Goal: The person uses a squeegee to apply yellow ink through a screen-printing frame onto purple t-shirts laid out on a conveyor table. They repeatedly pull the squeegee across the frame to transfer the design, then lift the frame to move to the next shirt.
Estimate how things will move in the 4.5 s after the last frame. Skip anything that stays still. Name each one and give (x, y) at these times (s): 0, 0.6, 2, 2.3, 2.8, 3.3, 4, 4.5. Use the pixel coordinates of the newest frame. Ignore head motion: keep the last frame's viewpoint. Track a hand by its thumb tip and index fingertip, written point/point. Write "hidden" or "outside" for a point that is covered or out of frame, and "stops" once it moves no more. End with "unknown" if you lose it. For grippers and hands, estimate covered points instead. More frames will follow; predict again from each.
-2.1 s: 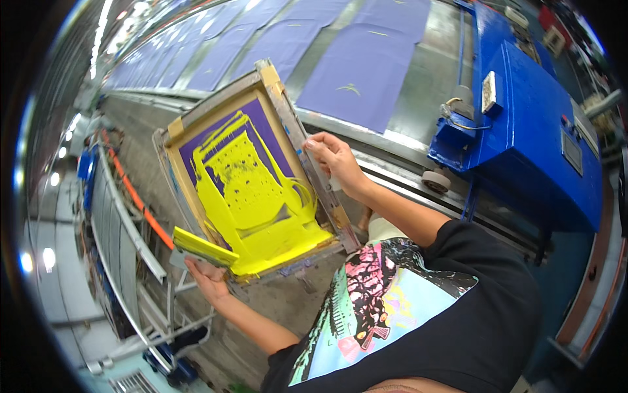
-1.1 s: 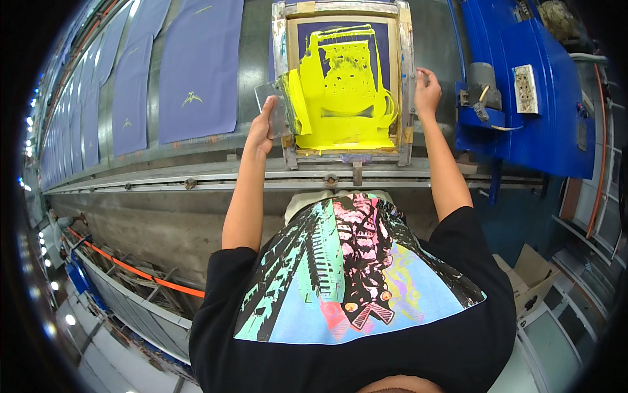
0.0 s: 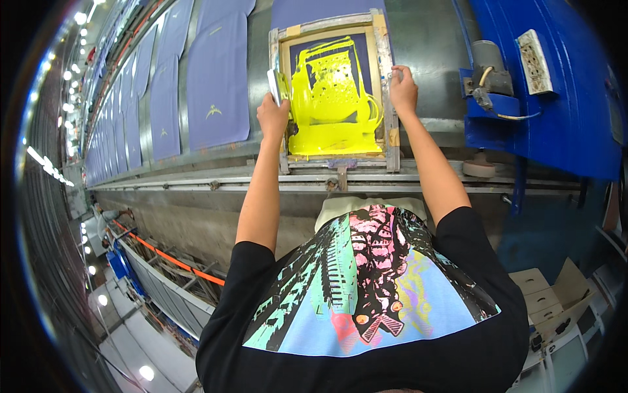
screen-printing frame: (332, 93) (339, 81) (322, 68) (318, 70) (327, 65) (343, 67) (305, 70) (307, 72)
metal-handled squeegee: (278, 88) (299, 39) (324, 96) (316, 25) (329, 89) (349, 107) (305, 110) (307, 75)
left hand: (285, 100)/(276, 99) (303, 54)/(293, 50) (310, 100)/(323, 91) (300, 32)/(307, 23) (316, 93)/(330, 87) (339, 123)/(349, 100) (298, 127)/(304, 107) (294, 81)/(304, 68)
right hand: (394, 71)/(395, 68) (402, 63)/(402, 61) (390, 51)/(390, 51) (385, 51)/(385, 51) (396, 46)/(396, 46) (416, 49)/(414, 49) (371, 50)/(370, 50) (375, 54)/(374, 55)

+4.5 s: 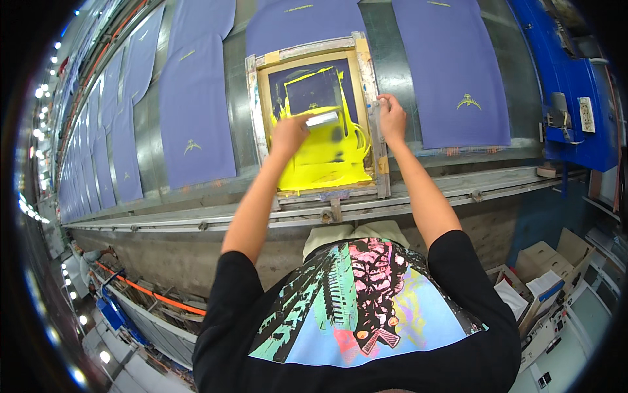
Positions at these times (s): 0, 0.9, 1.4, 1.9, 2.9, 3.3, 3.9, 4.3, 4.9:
screen-printing frame: (315, 118) (310, 122) (331, 116) (310, 133) (315, 133) (317, 130) (317, 127) (345, 122) (292, 121)
metal-handled squeegee: (316, 122) (300, 80) (337, 148) (320, 169) (313, 102) (319, 153) (322, 141) (354, 160) (292, 155)
left hand: (303, 129)/(313, 114) (287, 86)/(294, 76) (329, 154)/(340, 145) (311, 183)/(322, 164) (301, 108)/(309, 98) (308, 156)/(318, 147) (311, 140)/(322, 132) (347, 175)/(356, 156) (285, 168)/(292, 152)
right hand: (383, 99)/(381, 98) (374, 101)/(372, 101) (394, 97)/(392, 96) (376, 117)/(373, 116) (379, 118)/(377, 117) (379, 119)/(377, 118) (379, 110)/(377, 109) (409, 103)/(406, 103) (351, 103)/(348, 102)

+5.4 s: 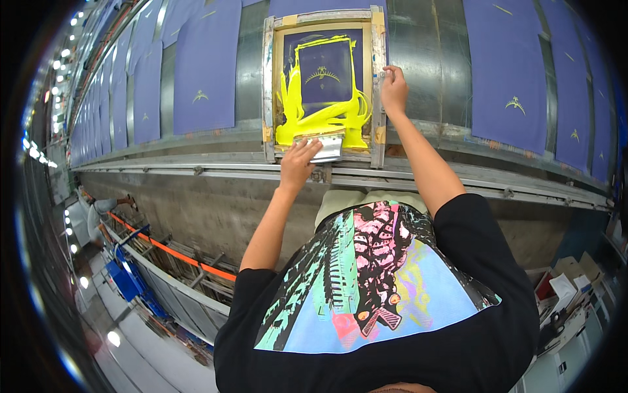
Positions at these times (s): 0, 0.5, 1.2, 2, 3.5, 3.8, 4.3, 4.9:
screen-printing frame: (325, 84) (335, 95) (332, 93) (356, 80) (332, 97) (333, 100) (336, 93) (309, 71)
metal-handled squeegee: (317, 147) (334, 61) (327, 50) (361, 117) (332, 114) (327, 69) (342, 111) (321, 114)
left hand: (310, 160)/(321, 143) (320, 65)/(330, 57) (316, 54)/(324, 47) (353, 131)/(365, 113) (323, 116)/(333, 109) (315, 77)/(321, 69) (331, 114)/(343, 107) (312, 128)/(323, 105)
right hand: (389, 72)/(385, 70) (403, 86)/(401, 83) (397, 86)/(396, 84) (426, 69)/(424, 68) (399, 87)/(396, 87) (398, 89)/(396, 88) (403, 79)/(399, 78) (394, 48)/(392, 48)

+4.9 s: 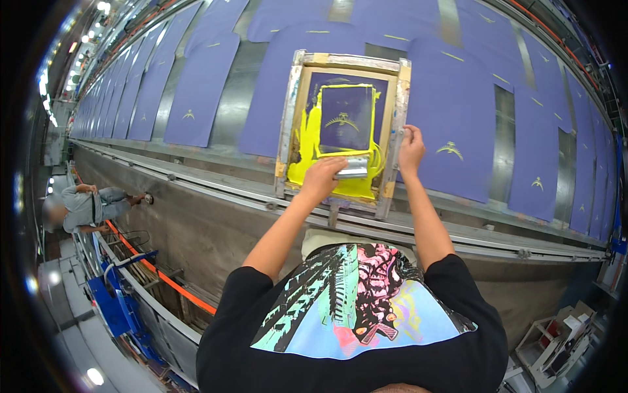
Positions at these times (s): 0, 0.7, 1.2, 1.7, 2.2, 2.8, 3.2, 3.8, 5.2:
screen-printing frame: (342, 131) (328, 116) (328, 107) (321, 101) (391, 105) (386, 68) (398, 66) (405, 97) (431, 129)
metal-handled squeegee: (343, 167) (321, 165) (330, 92) (323, 63) (394, 135) (386, 124) (393, 123) (407, 54) (428, 173)
left hand: (334, 176)/(347, 161) (311, 173)/(325, 162) (317, 94)/(330, 87) (311, 68)/(321, 60) (384, 137)/(398, 132) (371, 139)/(392, 118) (378, 139)/(397, 117) (392, 55)/(401, 50) (415, 185)/(431, 169)
right hand: (409, 128)/(407, 127) (398, 114)/(394, 113) (398, 108)/(394, 106) (393, 103)/(390, 103) (464, 105)/(459, 103) (472, 79)/(465, 77) (474, 78)/(468, 76) (474, 102)/(469, 101) (490, 127)/(485, 125)

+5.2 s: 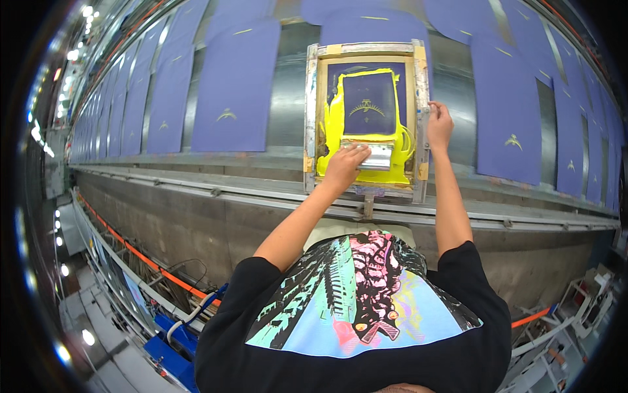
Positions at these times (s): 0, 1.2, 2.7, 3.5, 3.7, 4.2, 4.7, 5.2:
screen-printing frame: (366, 116) (353, 116) (379, 154) (356, 148) (359, 146) (361, 148) (357, 149) (343, 156)
metal-handled squeegee: (366, 155) (351, 99) (376, 183) (350, 189) (357, 160) (362, 163) (358, 114) (344, 183)
left hand: (355, 166)/(368, 151) (340, 105)/(346, 95) (369, 189)/(378, 180) (341, 198)/(353, 188) (348, 164)/(356, 157) (353, 161)/(362, 157) (348, 118)/(356, 111) (338, 187)/(347, 178)
right hand: (433, 106)/(430, 105) (417, 114)/(414, 113) (433, 147)/(431, 144) (407, 144)/(405, 142) (410, 146)/(407, 144) (412, 148)/(409, 146) (407, 145)/(405, 143) (399, 147)/(398, 145)

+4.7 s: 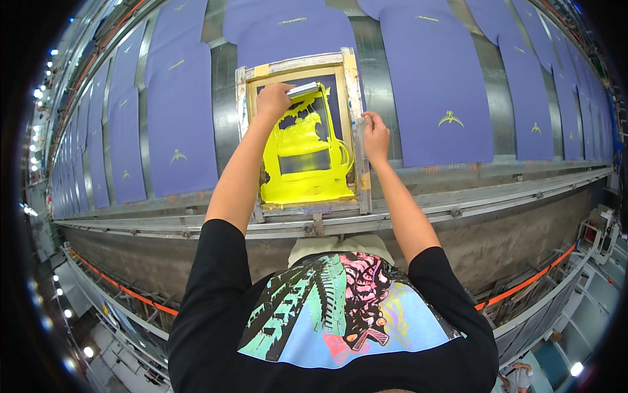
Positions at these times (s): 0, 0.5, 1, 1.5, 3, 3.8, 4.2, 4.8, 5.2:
screen-printing frame: (303, 135) (287, 148) (256, 145) (269, 142) (272, 143) (263, 139) (261, 140) (257, 137) (255, 140)
metal-handled squeegee: (298, 92) (294, 183) (265, 181) (268, 192) (273, 167) (253, 161) (257, 194) (257, 122) (250, 118)
left hand: (286, 99)/(294, 89) (288, 190)/(297, 175) (260, 191)/(266, 175) (264, 199)/(270, 185) (265, 169)/(273, 162) (246, 175)/(250, 160) (251, 203)/(257, 189) (246, 129)/(255, 120) (244, 129)/(251, 119)
right hand: (368, 116)/(366, 114) (358, 121)/(356, 119) (317, 127)/(316, 127) (325, 124)/(324, 123) (328, 122)/(327, 121) (319, 120)/(318, 118) (318, 119)/(317, 118) (314, 121)/(314, 120) (312, 124)/(312, 123)

